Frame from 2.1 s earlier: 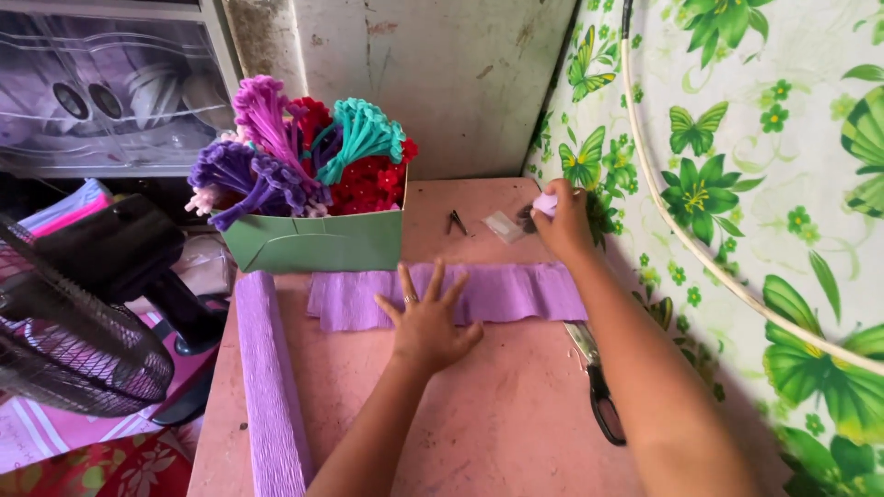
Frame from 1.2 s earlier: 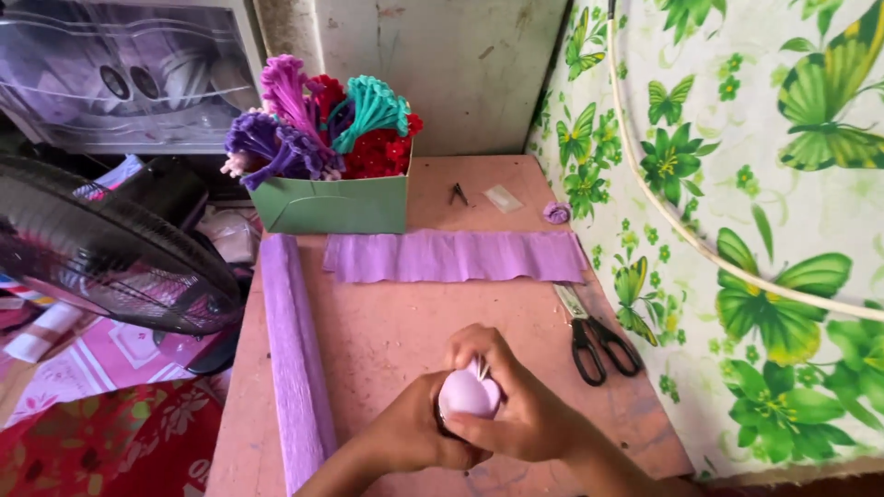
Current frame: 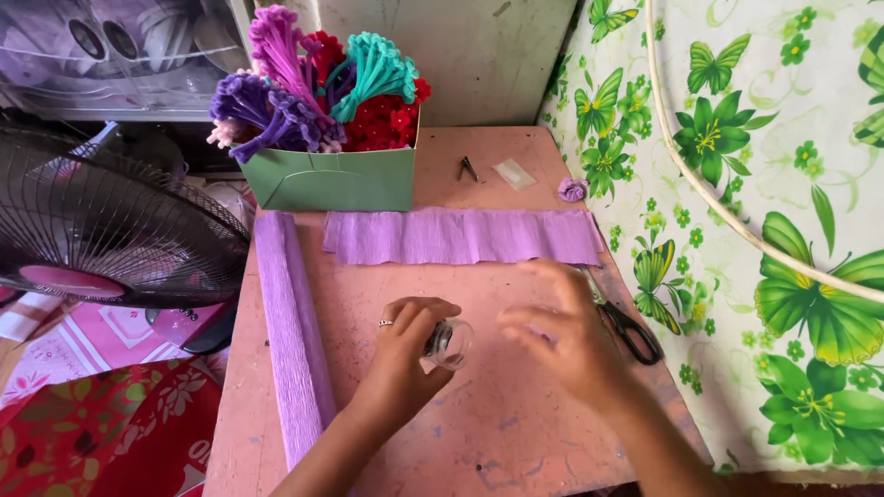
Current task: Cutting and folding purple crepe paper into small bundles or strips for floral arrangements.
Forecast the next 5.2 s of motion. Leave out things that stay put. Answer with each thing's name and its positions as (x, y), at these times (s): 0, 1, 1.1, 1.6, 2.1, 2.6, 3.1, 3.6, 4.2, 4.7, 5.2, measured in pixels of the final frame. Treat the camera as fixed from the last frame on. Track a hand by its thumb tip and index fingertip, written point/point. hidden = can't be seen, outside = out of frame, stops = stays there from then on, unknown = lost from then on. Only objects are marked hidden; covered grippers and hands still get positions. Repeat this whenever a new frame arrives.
small clear plastic jar: (445, 344) (463, 356) (453, 353) (416, 329) (403, 323) stops
bunch of black rubber bands: (441, 338) (476, 343) (488, 330) (483, 352) (488, 361) (488, 361) (488, 360) (480, 362) (489, 365) (475, 361) (489, 361)
left hand: (450, 360)/(458, 315) (484, 382)/(466, 327) (472, 379)/(457, 324) (444, 352)/(416, 301) (430, 362)/(378, 277) (474, 399)/(477, 360) (475, 409)/(479, 367) (466, 403)/(473, 377) (454, 385)/(470, 382) (469, 375)/(467, 367) (465, 373)/(464, 364)
right hand: (504, 333)/(501, 322) (490, 336)/(480, 335) (497, 324)/(488, 327) (488, 352)/(486, 350) (504, 352)/(495, 352) (526, 330)/(500, 313) (500, 340)/(493, 347) (495, 343)/(495, 347) (501, 317)/(496, 315) (476, 372)/(475, 362) (510, 320)/(510, 321)

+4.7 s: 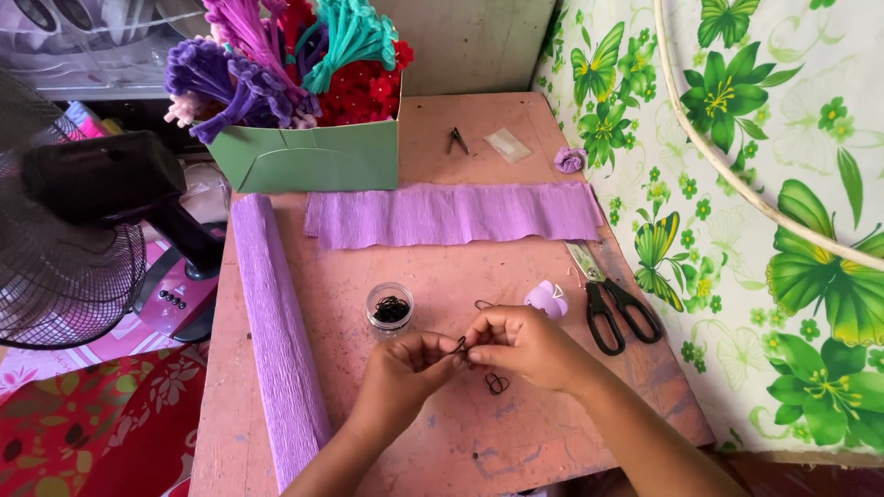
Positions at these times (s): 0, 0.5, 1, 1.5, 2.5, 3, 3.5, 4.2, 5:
bunch of black rubber bands: (466, 349) (494, 306) stops
left hand: (462, 361)/(460, 352) (457, 359)/(456, 349) (466, 364)/(468, 353) (458, 361)/(453, 346) (452, 360)/(451, 347) (451, 360)/(451, 348) (452, 360)/(451, 347) (455, 370)/(479, 362) (447, 357)/(455, 355)
right hand: (469, 358)/(467, 348) (504, 301)/(504, 302) (464, 347)/(460, 347) (493, 319)/(479, 315) (489, 299)/(501, 310) (507, 352)/(486, 356) (511, 304)/(508, 306) (517, 394)/(500, 390) (514, 379)/(520, 379)

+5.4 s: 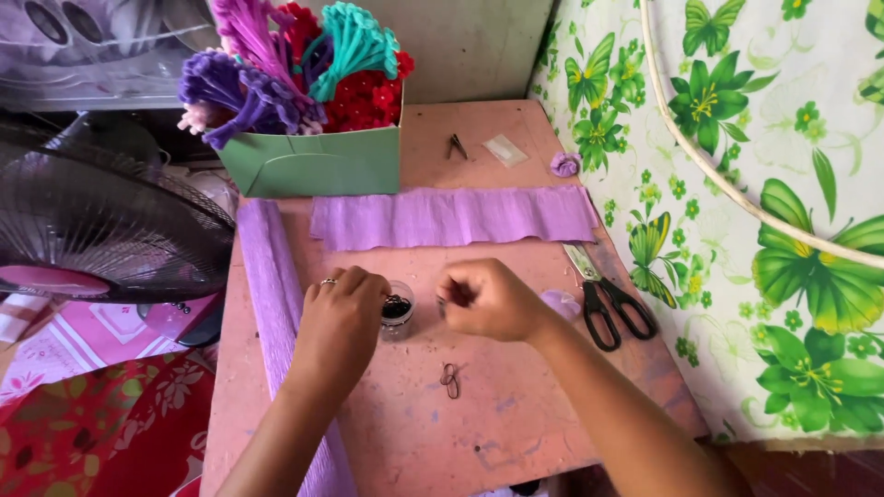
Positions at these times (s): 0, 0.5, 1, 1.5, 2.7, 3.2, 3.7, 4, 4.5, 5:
small clear plastic jar: (395, 311) (395, 311) (395, 311) (395, 311) (414, 323) (428, 337) (453, 360) (454, 366) stops
lilac character-shaped jar lid: (559, 305) (559, 305) (559, 305) (559, 305) (559, 305) (553, 312) (471, 347) (468, 355) stops
left hand: (382, 297)/(382, 298) (378, 304)/(373, 297) (375, 305)/(371, 301) (369, 307)/(374, 305) (426, 344)/(410, 296) (438, 363)/(429, 312) (463, 386)/(467, 336) (463, 384)/(471, 349) (464, 394)/(462, 370) (473, 393)/(476, 354)
right hand: (443, 317)/(446, 311) (391, 296)/(390, 298) (437, 317)/(417, 326) (474, 387)/(454, 391) (446, 361)/(430, 285) (553, 335)/(541, 290) (505, 356)/(452, 343) (524, 358)/(453, 365) (511, 394)/(451, 378) (497, 387)/(450, 355)

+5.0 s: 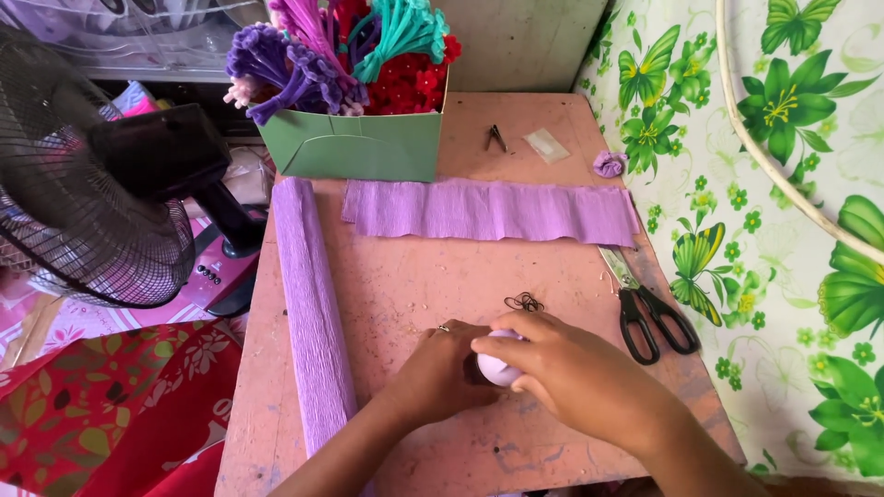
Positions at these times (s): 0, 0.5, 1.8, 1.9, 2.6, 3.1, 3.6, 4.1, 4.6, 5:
small clear plastic jar: (477, 369) (476, 366) (482, 358) (481, 358) (455, 331) (483, 145) (492, 150) (463, 153) (467, 160) (467, 160)
lilac character-shaped jar lid: (501, 358) (496, 354) (510, 337) (508, 339) (479, 311) (482, 125) (503, 128) (472, 126) stops
left hand: (495, 393)/(501, 353) (494, 390)/(495, 361) (511, 388)/(505, 355) (506, 386)/(502, 346) (484, 355)/(458, 325) (449, 336)/(423, 272) (449, 341)/(426, 286) (448, 339)/(428, 286) (448, 338)/(428, 286) (453, 341)/(436, 292)
right hand: (522, 391)/(477, 352) (480, 383)/(510, 336) (531, 363)/(499, 329) (514, 371)/(489, 316) (456, 344)/(456, 299) (498, 141)/(482, 143) (532, 152)/(498, 144) (473, 138)/(475, 129) (567, 255)/(568, 209) (578, 253)/(579, 230)

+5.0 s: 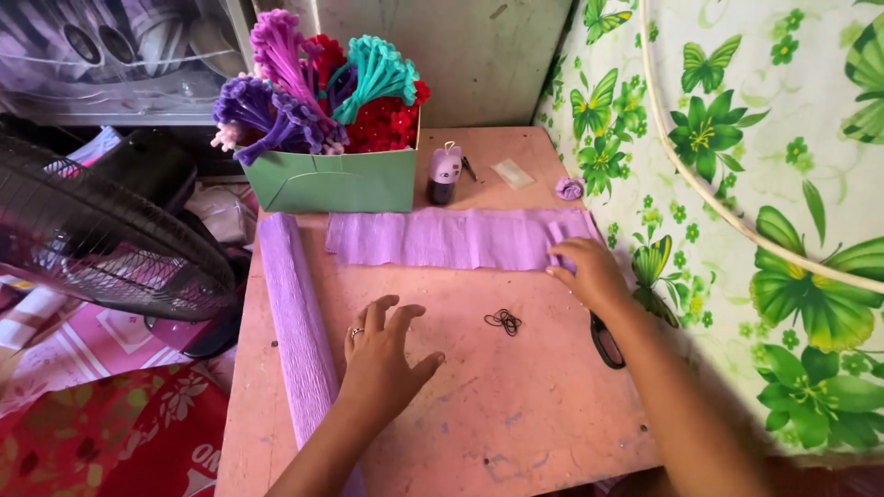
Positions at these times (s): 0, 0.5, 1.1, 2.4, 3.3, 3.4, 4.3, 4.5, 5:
purple crepe paper strip: (463, 240) (455, 264) (493, 298) (453, 322) (497, 411) (497, 412) (492, 413) (491, 408) (490, 405)
left hand: (440, 361)/(421, 315) (499, 361)/(481, 288) (446, 332)/(429, 265) (373, 334)/(399, 307) (498, 362)/(502, 361) (499, 360)/(506, 368) (499, 352)/(506, 354) (497, 353)/(504, 351) (506, 364)/(501, 335)
right hand: (549, 271)/(548, 250) (531, 274)/(513, 271) (608, 329)/(573, 272) (581, 287)/(578, 278) (510, 355)/(497, 347) (510, 354)/(498, 347) (524, 350)/(503, 345) (532, 351)/(507, 343) (516, 347)/(504, 336)

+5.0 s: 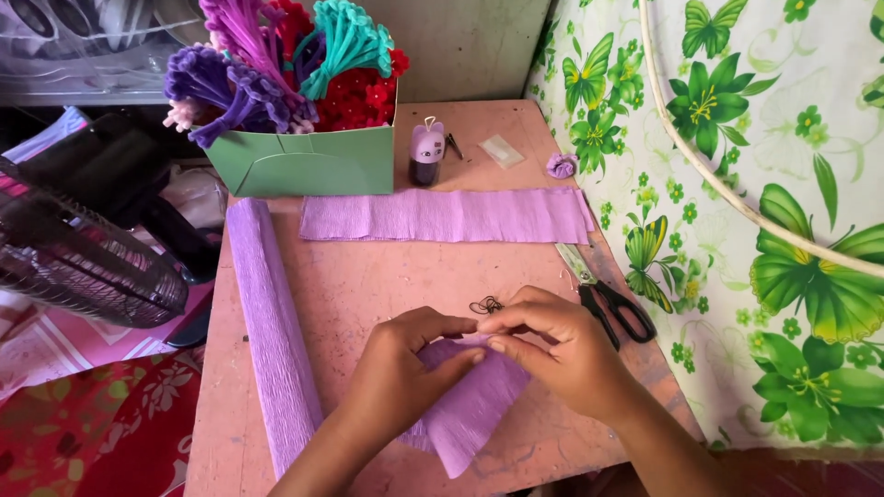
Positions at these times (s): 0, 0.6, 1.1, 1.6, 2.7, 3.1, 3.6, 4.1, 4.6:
purple crepe paper strip: (467, 400) (464, 411) (458, 406) (461, 401) (446, 407) (444, 406) (448, 399) (451, 397) (464, 402)
left hand: (484, 358)/(479, 326) (475, 357)/(483, 344) (469, 344)/(484, 339) (478, 357)/(483, 340) (474, 363)/(475, 352) (468, 361)/(468, 356) (476, 345)/(467, 374) (487, 353)/(476, 346) (487, 359)/(479, 361)
right hand: (494, 340)/(481, 329) (497, 348)/(479, 341) (496, 358)/(476, 337) (492, 349)/(486, 342) (485, 368)/(480, 360) (479, 361)/(482, 352) (487, 367)/(489, 371) (499, 362)/(480, 338) (496, 342)/(499, 349)

